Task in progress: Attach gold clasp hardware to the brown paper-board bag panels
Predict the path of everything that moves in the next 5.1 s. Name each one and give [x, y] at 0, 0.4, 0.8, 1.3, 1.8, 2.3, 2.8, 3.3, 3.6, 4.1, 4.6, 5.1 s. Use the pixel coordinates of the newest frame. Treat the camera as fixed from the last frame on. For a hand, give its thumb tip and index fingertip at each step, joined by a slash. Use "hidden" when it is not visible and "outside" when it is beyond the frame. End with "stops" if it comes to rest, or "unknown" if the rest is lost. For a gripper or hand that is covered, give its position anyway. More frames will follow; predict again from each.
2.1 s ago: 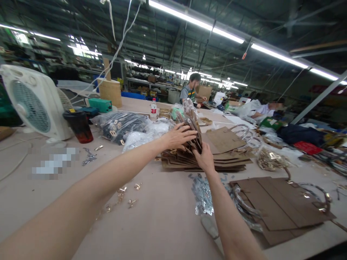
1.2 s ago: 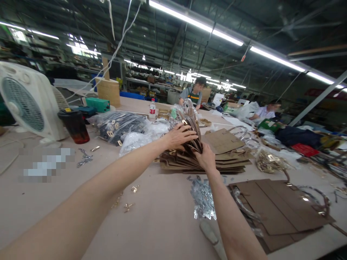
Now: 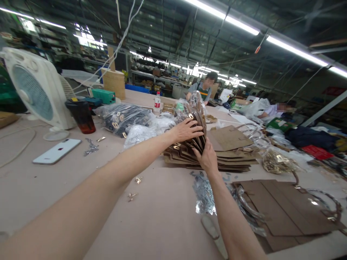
left hand: [193, 136]/[203, 135] [185, 142]/[200, 138] [186, 142]/[199, 139] [184, 148]/[200, 139] [182, 152]/[199, 139] [182, 152]/[197, 138] [178, 162]/[195, 146] [179, 151]/[194, 140] [178, 150]/[194, 138] [177, 147]/[192, 135] [176, 148]/[192, 137] [183, 156]/[193, 138]
right hand: [194, 148]/[207, 137] [191, 150]/[205, 138] [191, 152]/[205, 139] [187, 158]/[204, 140] [190, 155]/[204, 142] [184, 156]/[203, 142] [185, 156]/[203, 142] [189, 162]/[202, 142] [193, 160]/[201, 142] [188, 157]/[199, 140] [190, 154]/[198, 141] [190, 155]/[197, 142]

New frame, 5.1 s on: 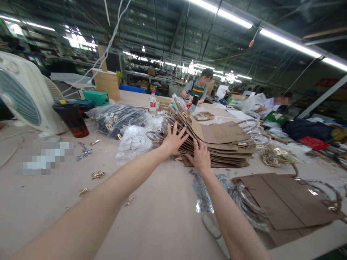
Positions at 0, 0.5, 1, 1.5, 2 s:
large stack of brown bag panels: [207, 142] [206, 142] [207, 142] [213, 145] [213, 151]
left hand: [181, 154]/[189, 136] [181, 154]/[190, 136] [181, 151]/[189, 136] [183, 146]/[187, 141] [201, 209]/[197, 204]
right hand: [188, 153]/[194, 140] [197, 166]/[198, 144] [197, 164]/[197, 149] [189, 176]/[189, 162] unknown

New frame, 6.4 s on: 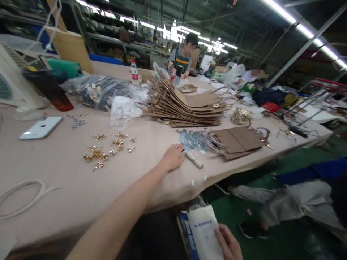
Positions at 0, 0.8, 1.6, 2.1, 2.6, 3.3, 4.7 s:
white and blue notebook: [203, 235] [170, 170] [151, 168] [150, 167] [146, 168] stops
black pen: hidden hidden [158, 158] [155, 147] [164, 142] [147, 223] [152, 176]
left hand: [184, 156]/[187, 151] [166, 202]/[158, 168] [173, 219]/[167, 187] [170, 210]/[166, 186] [168, 210]/[165, 185] [108, 195]/[130, 197] [135, 205]/[138, 197]
right hand: [214, 231]/[214, 229] [177, 159]/[175, 161] [169, 154]/[173, 148] [155, 148]/[157, 148] [164, 132]/[165, 134] [142, 230]/[146, 224] [136, 181]/[138, 182]

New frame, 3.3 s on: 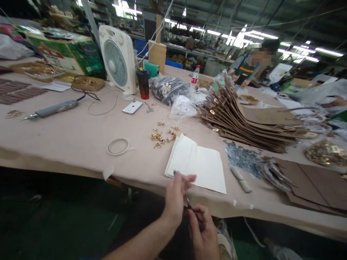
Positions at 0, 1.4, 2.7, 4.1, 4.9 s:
black pen: [192, 210] [204, 173] [219, 195] [208, 202] [223, 161]
left hand: [177, 170]/[187, 181] [184, 189]/[186, 184] [179, 165]/[189, 166] [199, 179]/[203, 182] [206, 173]/[197, 160]
right hand: [190, 213]/[190, 211] [190, 170]/[189, 172] [209, 187]/[204, 184] unknown

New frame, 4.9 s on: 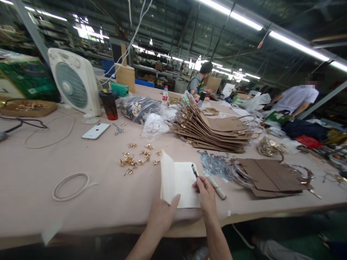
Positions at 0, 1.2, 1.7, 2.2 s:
white and blue notebook: [178, 181] [184, 199] [154, 185] outside
black pen: [196, 175] [201, 169] [184, 177] hidden
left hand: [180, 195]/[171, 181] [182, 213]/[190, 214] [167, 215]/[171, 203] outside
right hand: [198, 178]/[195, 179] [201, 172]/[202, 171] [207, 210]/[216, 196] outside

